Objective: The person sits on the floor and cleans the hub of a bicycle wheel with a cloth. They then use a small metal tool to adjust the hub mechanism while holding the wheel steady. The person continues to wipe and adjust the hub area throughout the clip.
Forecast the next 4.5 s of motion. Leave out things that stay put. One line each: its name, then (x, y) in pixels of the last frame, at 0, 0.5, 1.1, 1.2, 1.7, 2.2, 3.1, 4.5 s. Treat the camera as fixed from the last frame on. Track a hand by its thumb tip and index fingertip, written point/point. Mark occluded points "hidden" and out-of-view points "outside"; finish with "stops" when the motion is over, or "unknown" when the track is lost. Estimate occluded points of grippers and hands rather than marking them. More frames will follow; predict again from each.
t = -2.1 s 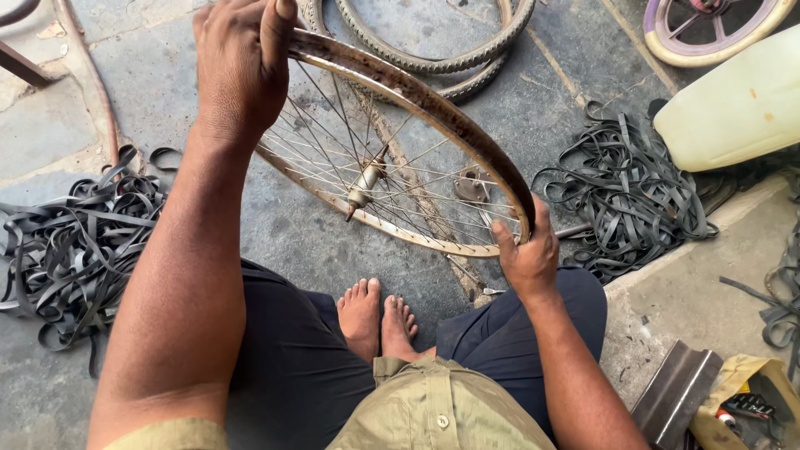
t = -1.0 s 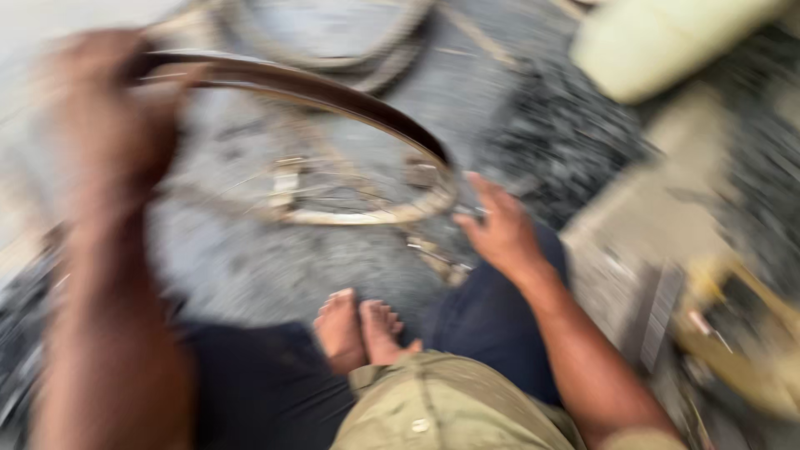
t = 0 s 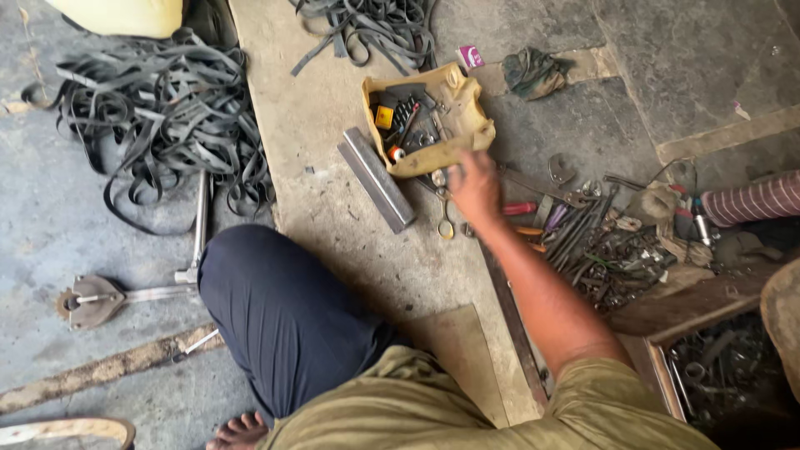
spoked bicycle wheel without tyre: (62, 437) outside outside outside outside outside outside outside
dirty dark green cloth: (535, 72) (535, 72) (535, 73) (535, 73) (532, 63) outside (7, 436) (162, 419)
left hand: (196, 423)/(221, 423) (189, 431)/(216, 430) outside outside (218, 436)/(229, 437) outside outside outside
right hand: (453, 169)/(460, 154) (497, 75)/(506, 73) (505, 108)/(520, 79) (504, 108)/(520, 81) (551, 28)/(562, 13) (290, 40)/(286, 5) (48, 420)/(38, 404) (108, 448)/(95, 426)

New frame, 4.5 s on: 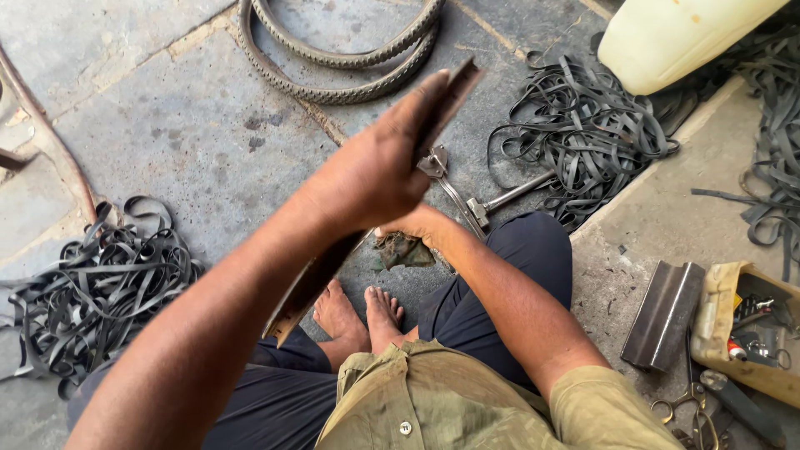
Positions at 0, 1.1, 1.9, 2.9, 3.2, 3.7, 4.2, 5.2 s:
spoked bicycle wheel without tyre: (369, 212) (310, 186) (309, 182) (303, 180) stops
dirty dark green cloth: (404, 250) (363, 202) (355, 181) (357, 181) (376, 235) (363, 215) (368, 177) (352, 229)
left hand: (412, 172)/(431, 72) (275, 135)/(264, 42) (265, 131)/(265, 37) (252, 136)/(253, 42) (243, 145)/(248, 48) (239, 142)/(237, 43) (240, 132)/(241, 37) (243, 127)/(243, 38)
right hand: (367, 227)/(364, 210) (359, 186)/(359, 204) (349, 213)/(353, 204) (351, 213)/(350, 207) (369, 204)/(366, 203) (353, 186)/(354, 179) (348, 214)/(341, 203) (348, 192)/(352, 193)

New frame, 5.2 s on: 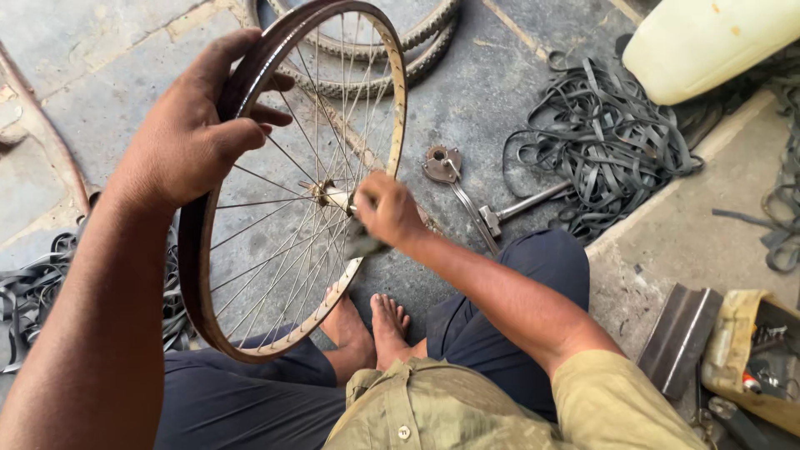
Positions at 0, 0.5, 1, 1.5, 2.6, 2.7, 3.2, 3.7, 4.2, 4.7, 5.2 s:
spoked bicycle wheel without tyre: (315, 190) (312, 191) (313, 186) (340, 173) (340, 201) (340, 199) (342, 200) (344, 199) (350, 198) (362, 194) (361, 194)
dirty dark green cloth: (362, 238) (361, 245) (358, 249) (381, 195) (380, 246) (375, 232) (389, 249) (410, 192) (396, 201) (431, 226) (400, 216)
left hand: (255, 135)/(258, 35) (254, 133)/(262, 33) (258, 124)/(263, 25) (314, 156)/(259, 74) (254, 187)/(240, 129) (251, 184)/(239, 126) (251, 187)/(246, 123) (254, 182)/(252, 119) (267, 174)/(270, 106) (293, 161)/(303, 94) (300, 154)/(305, 87)
right hand: (358, 197)/(362, 198) (358, 189)/(362, 191) (358, 188)/(362, 187) (376, 189)/(379, 180) (375, 202)/(377, 205) (375, 213)/(376, 208) (379, 206)/(382, 210) (375, 236)/(375, 226) (382, 224)/(383, 221) (446, 238)/(431, 213) (404, 205)/(398, 194)

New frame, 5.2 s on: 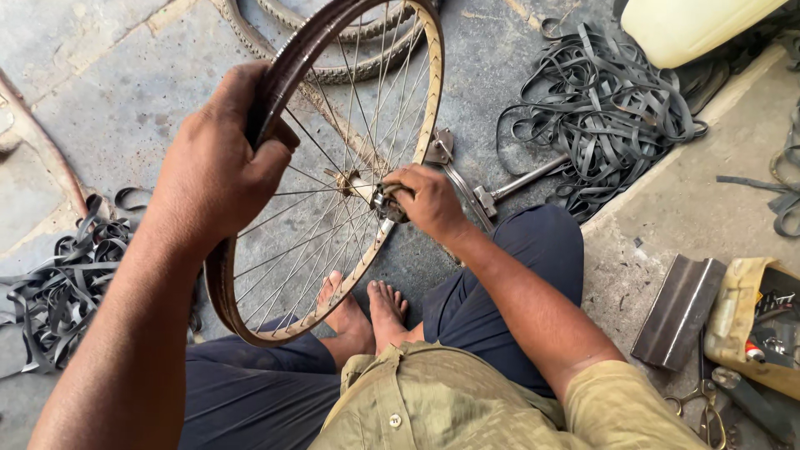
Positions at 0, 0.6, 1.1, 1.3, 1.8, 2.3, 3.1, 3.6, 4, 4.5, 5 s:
spoked bicycle wheel without tyre: (340, 181) (338, 179) (340, 178) (344, 178) (339, 180) (340, 178) (353, 181) (330, 198) (344, 186) (336, 191) (326, 185)
dirty dark green cloth: (391, 201) (419, 196) (396, 198) (393, 208) (392, 223) (391, 222) (393, 222) (371, 249) (377, 250) (364, 257) (386, 195)
left hand: (273, 144)/(272, 74) (276, 136)/(270, 68) (279, 139)/(273, 67) (283, 138)/(278, 62) (274, 141)/(270, 70) (274, 128)/(268, 67) (338, 135)/(297, 82) (350, 77)/outside (330, 321)/(260, 270) (276, 158)/(257, 90) (241, 161)/(241, 100)
right hand: (395, 189)/(388, 179) (431, 184)/(423, 179) (390, 192)/(391, 181) (386, 192)/(386, 185) (388, 182)/(389, 183) (386, 183)/(390, 182) (395, 184)/(403, 177) (381, 190)/(380, 193) (393, 179)/(390, 183) (383, 188)/(381, 193) (369, 208)/(373, 202)

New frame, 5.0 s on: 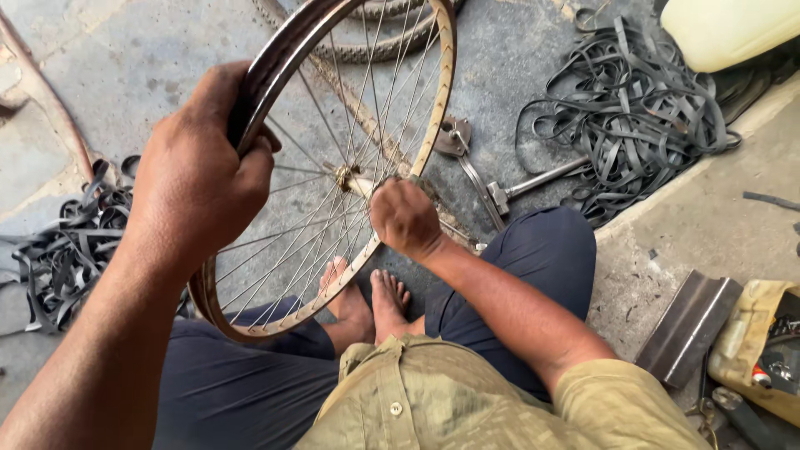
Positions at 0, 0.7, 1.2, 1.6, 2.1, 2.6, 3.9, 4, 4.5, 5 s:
spoked bicycle wheel without tyre: (338, 174) (343, 171) (355, 166) (378, 150) (359, 170) (348, 161) (361, 118) (349, 126) (333, 146) (469, 122)
dirty dark green cloth: (398, 185) (382, 192) (403, 182) (410, 201) (361, 246) (404, 174) (490, 173) (467, 153) (386, 126) (431, 199)
left hand: (251, 143)/(254, 77) (255, 126)/(257, 68) (291, 110)/(294, 46) (324, 280)/(275, 214) (282, 155)/(257, 92) (242, 139)/(219, 88) (340, 65)/(315, 48) (323, 73)/(303, 61) (286, 80)/(258, 76) (350, 231)/(358, 204)
right hand: (378, 197)/(384, 191) (389, 183)/(392, 177) (387, 210)/(386, 195) (412, 176)/(423, 160) (401, 178)/(397, 177) (377, 223)/(375, 210) (510, 160)/(516, 147) (486, 142)/(490, 129) (377, 173)/(379, 148) (422, 126)/(422, 133)

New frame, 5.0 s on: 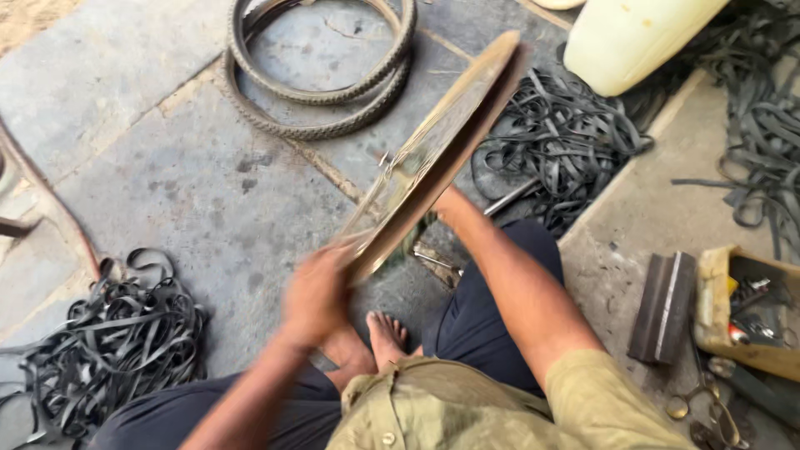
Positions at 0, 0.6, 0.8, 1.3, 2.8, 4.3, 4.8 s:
spoked bicycle wheel without tyre: (425, 165) (426, 182) (418, 190) (340, 183) (285, 202) hidden hidden
dirty dark green cloth: (410, 238) (393, 256) (403, 265) (364, 243) (382, 266) (409, 269) (409, 269)
left hand: (339, 273)/(343, 248) (385, 258)/(376, 181) (404, 233)/(411, 147) (332, 149)/(317, 96) (292, 265)/(289, 254) unknown
right hand: (389, 176)/(391, 183) (377, 215)/(378, 219) (371, 244)/(366, 235) (379, 216)/(381, 196) (386, 296)/(389, 267) outside outside

